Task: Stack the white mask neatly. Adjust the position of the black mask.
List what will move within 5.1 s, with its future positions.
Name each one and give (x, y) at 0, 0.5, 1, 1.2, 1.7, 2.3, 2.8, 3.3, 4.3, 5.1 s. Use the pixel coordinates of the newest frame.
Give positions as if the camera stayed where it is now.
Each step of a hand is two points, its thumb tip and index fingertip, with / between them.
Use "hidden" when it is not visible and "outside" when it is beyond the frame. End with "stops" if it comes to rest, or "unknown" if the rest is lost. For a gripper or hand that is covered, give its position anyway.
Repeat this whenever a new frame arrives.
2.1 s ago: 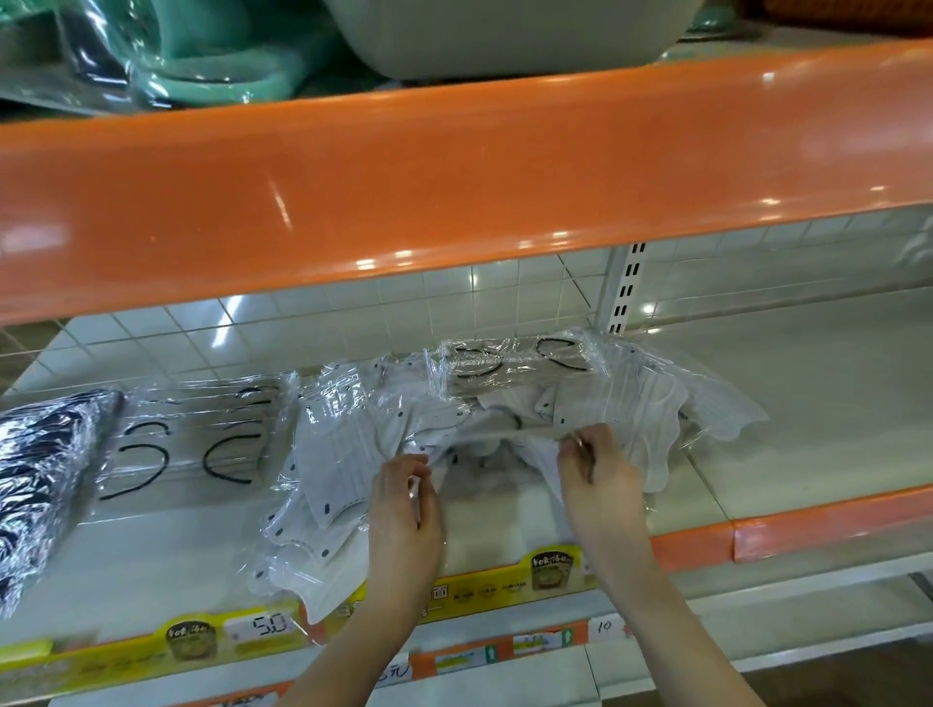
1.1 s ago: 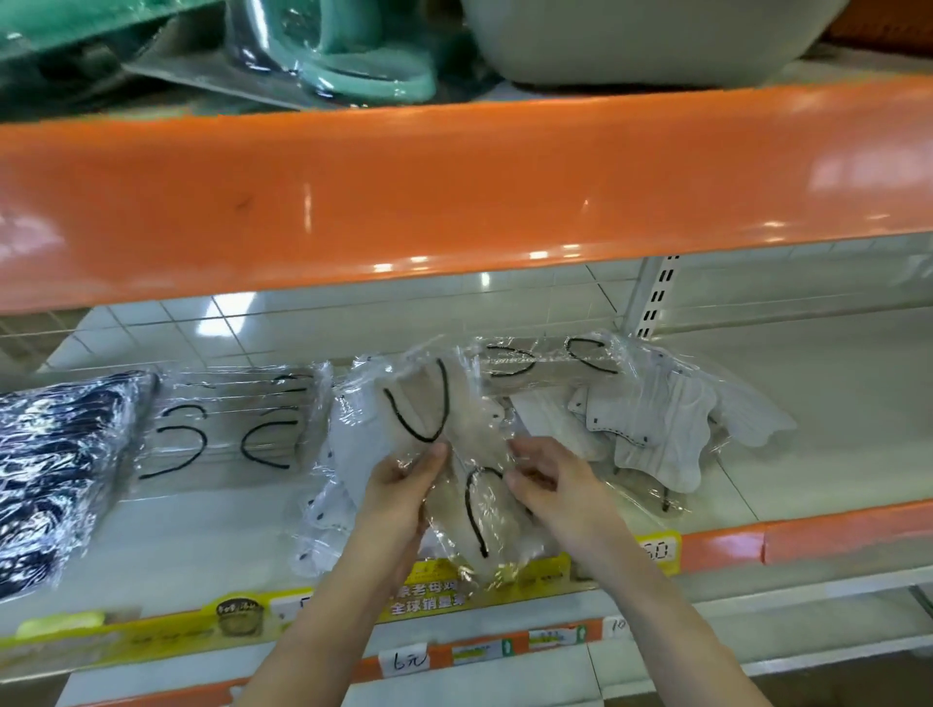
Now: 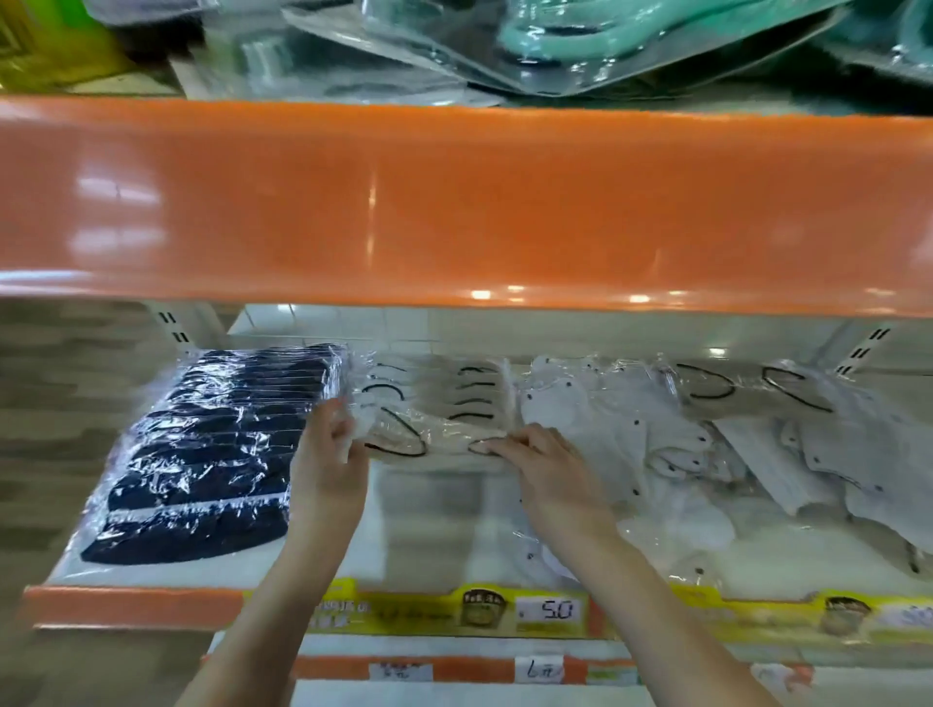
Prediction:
stack of wrapped black masks: (219, 455) (219, 455) (219, 455) (219, 455) (251, 444) (249, 439) (232, 434) stops
wrapped white mask with black dots: (853, 449) (853, 449) (853, 449) (853, 449) (853, 449) (853, 449) (853, 449) (853, 449) (893, 490) (853, 473)
left hand: (348, 443)/(345, 401) (408, 482)/(409, 480) (395, 482)/(398, 473) (341, 468)/(352, 451) (248, 505)/(202, 480) (226, 487)/(218, 485) (369, 483)/(377, 477) (539, 506)/(544, 499) (727, 505)/(712, 485) (807, 520)/(817, 478)
right hand: (527, 486)/(480, 444) (488, 463)/(466, 425) (431, 474)/(443, 434) (399, 475)/(403, 439) (270, 533)/(264, 474) (267, 517)/(271, 477) (404, 488)/(402, 472) (597, 500)/(590, 492) (824, 499)/(818, 496) (919, 530)/(888, 506)

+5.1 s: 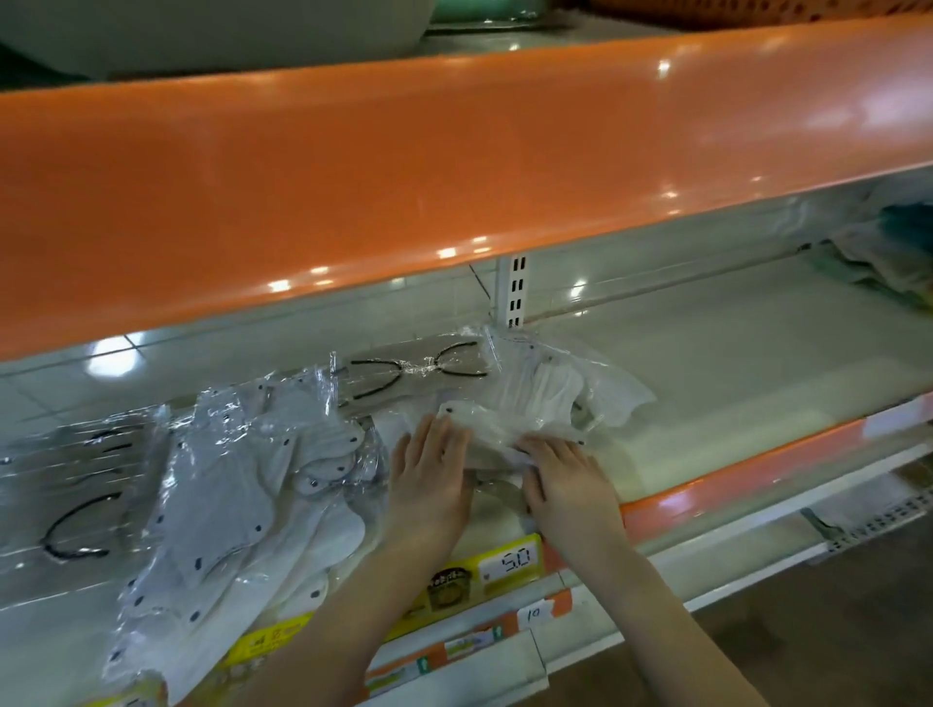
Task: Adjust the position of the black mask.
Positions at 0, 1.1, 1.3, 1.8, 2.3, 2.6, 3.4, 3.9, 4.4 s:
wrapped beige mask with black loops: (493, 464) (408, 441) (398, 458) (243, 496) (10, 580) outside (39, 555) (9, 560) (7, 573)
wrapped white mask with black dots: (503, 426) (491, 410) stops
left hand: (461, 487)/(462, 444) (378, 499)/(392, 488) (366, 505)/(377, 497) (221, 514)/(224, 494) outside outside outside outside (198, 546)/(223, 520)
right hand: (529, 470)/(521, 451) (440, 446)/(445, 458) (414, 486)/(435, 485) (279, 590)/(278, 497) (127, 563)/(105, 556) (5, 548)/outside (83, 607)/(65, 576) (4, 604)/(41, 563) (239, 514)/(242, 504)

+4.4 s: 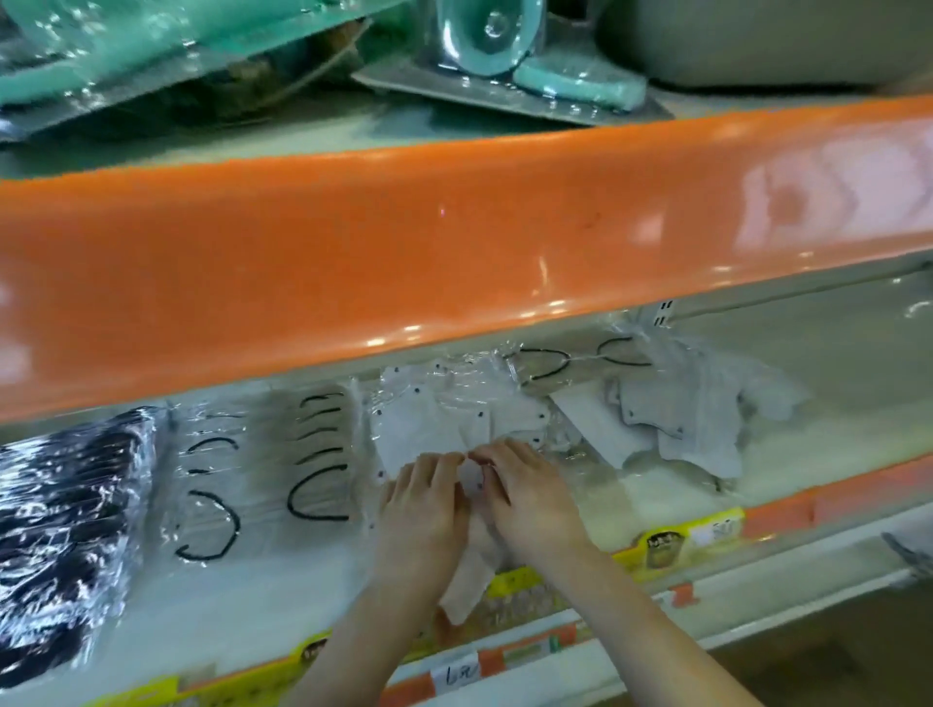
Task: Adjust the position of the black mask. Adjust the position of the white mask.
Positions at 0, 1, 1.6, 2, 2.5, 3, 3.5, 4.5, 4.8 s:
wrapped beige mask with black loops: (583, 360) (583, 360) (579, 358) (550, 447) (559, 459) (535, 438) (448, 476) (281, 534) (280, 521)
wrapped beige mask with black loops: hidden hidden hidden (575, 399) (551, 450) stops
left hand: (453, 492)/(456, 475) (588, 448)/(546, 440) (540, 447)/(539, 430) (496, 417)/(504, 420) (523, 444)/(509, 428) (493, 454)/(464, 409) (435, 467)/(399, 416) (252, 558)/(281, 526) (275, 551)/(276, 526)
right hand: (485, 467)/(471, 462) (556, 402)/(567, 353) (557, 374)/(557, 373) (592, 440)/(568, 440) (603, 429)/(581, 424) (580, 432)/(556, 404) (495, 441)/(452, 432) (302, 561)/(299, 513) (335, 538)/(310, 517)

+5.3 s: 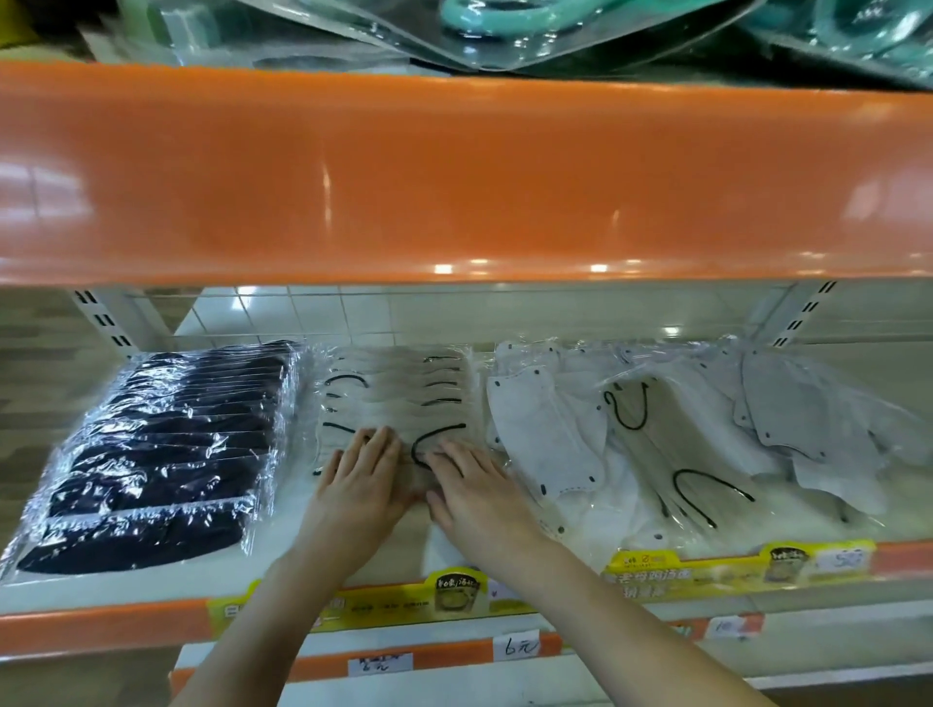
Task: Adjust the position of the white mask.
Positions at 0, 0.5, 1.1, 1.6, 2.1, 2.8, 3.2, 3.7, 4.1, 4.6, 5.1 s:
wrapped beige mask with black loops: (671, 453) (671, 453) (661, 455) (653, 444) (593, 452) (408, 461) (386, 477) (392, 469) stops
stack of wrapped black masks: (172, 456) (172, 456) (172, 456) (172, 456) (172, 456) (172, 456) (172, 456) (172, 456) (172, 456) (197, 447) (209, 444)
left hand: (412, 484)/(387, 460) (530, 470)/(528, 450) (627, 483)/(624, 471) (630, 469)/(617, 430) (605, 453)/(608, 438) (360, 472)/(363, 479) (341, 529)/(361, 482) (370, 501)/(387, 481) (360, 495)/(379, 469) (199, 527)/(134, 504) (206, 518)/(160, 494)
right hand: (429, 497)/(432, 467) (601, 470)/(585, 458) (659, 487)/(672, 465) (680, 472)/(672, 470) (640, 465)/(618, 452) (474, 489)/(453, 470) (441, 515)/(431, 498) (436, 488)/(440, 485) (438, 500)/(437, 483) (287, 511)/(266, 481) (226, 539)/(216, 494)

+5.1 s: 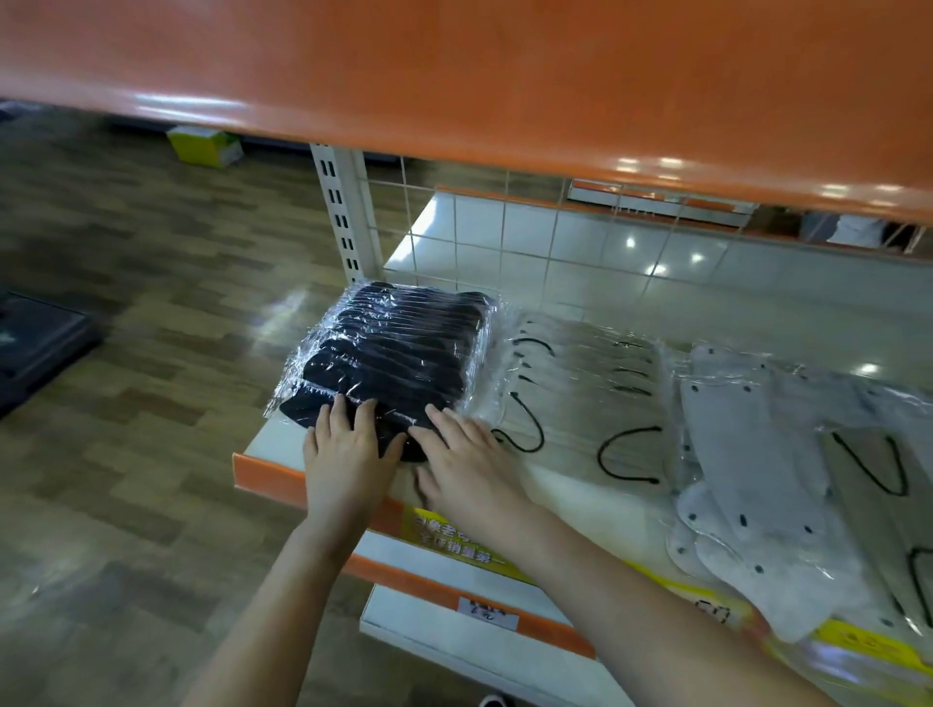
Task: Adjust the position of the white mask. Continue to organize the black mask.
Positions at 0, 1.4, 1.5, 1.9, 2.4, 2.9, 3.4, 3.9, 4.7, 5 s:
wrapped beige mask with black loops: (901, 525) (886, 526) (875, 524) (903, 518) (918, 478) (816, 499) (654, 448) (577, 448) (571, 428) (579, 424)
stack of wrapped black masks: (397, 370) (374, 367) stops
left hand: (399, 434)/(367, 402) (868, 568)/(875, 540) (876, 565)/(868, 543) (837, 548)/(860, 511) (881, 513)/outside (807, 528)/(836, 517) (615, 452)/(633, 443) (550, 468)/(568, 447) (575, 461)/(555, 451) (588, 466)/(585, 437)
right hand: (420, 458)/(414, 417) (876, 588)/(897, 555) (876, 597)/(894, 564) outside outside (926, 548)/(879, 516) (733, 507)/(733, 465) (609, 532)/(605, 485) (596, 479)/(593, 453) (627, 476)/(618, 443)

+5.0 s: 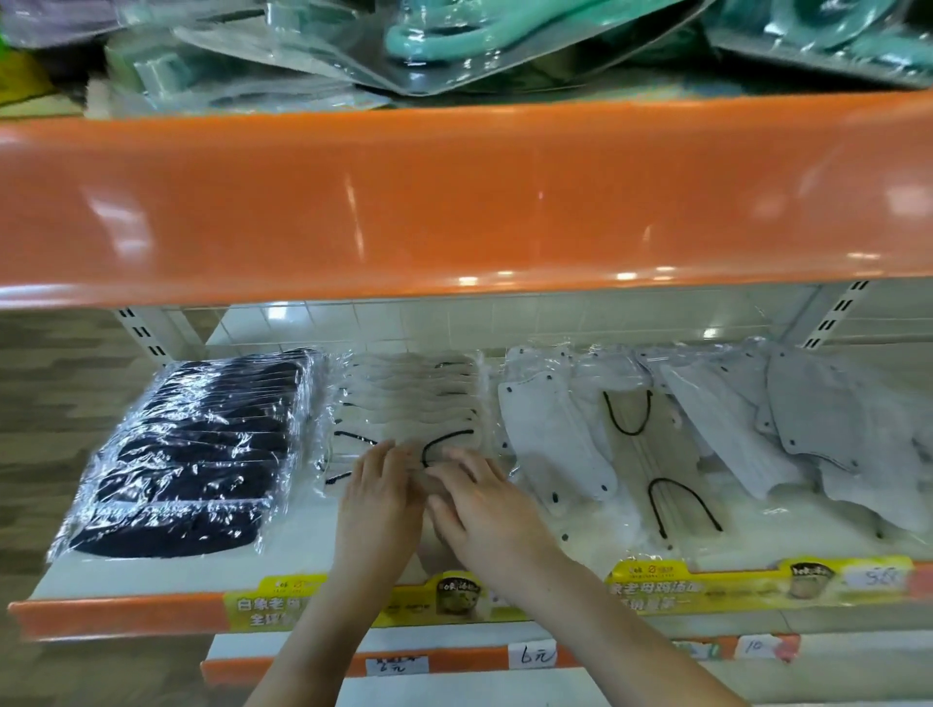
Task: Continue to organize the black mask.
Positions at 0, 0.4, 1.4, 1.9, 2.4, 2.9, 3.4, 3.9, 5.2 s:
wrapped beige mask with black loops: (655, 461) (655, 461) (640, 461) (608, 458) (469, 464) (408, 491) (403, 464) (403, 451) (421, 451)
left hand: (410, 491)/(410, 462) (539, 483)/(548, 471) (615, 485)/(614, 465) (614, 465)/(623, 448) (422, 464)/(433, 455) (375, 513)/(389, 490) (383, 513)/(397, 495) (403, 493)/(406, 468) (564, 454)/(563, 422)
right hand: (434, 491)/(429, 461) (602, 481)/(593, 474) (660, 500)/(662, 491) (662, 486)/(643, 479) (530, 513)/(509, 491) (453, 532)/(439, 513) (435, 512)/(437, 488) (438, 498)/(431, 489) (646, 434)/(651, 428)

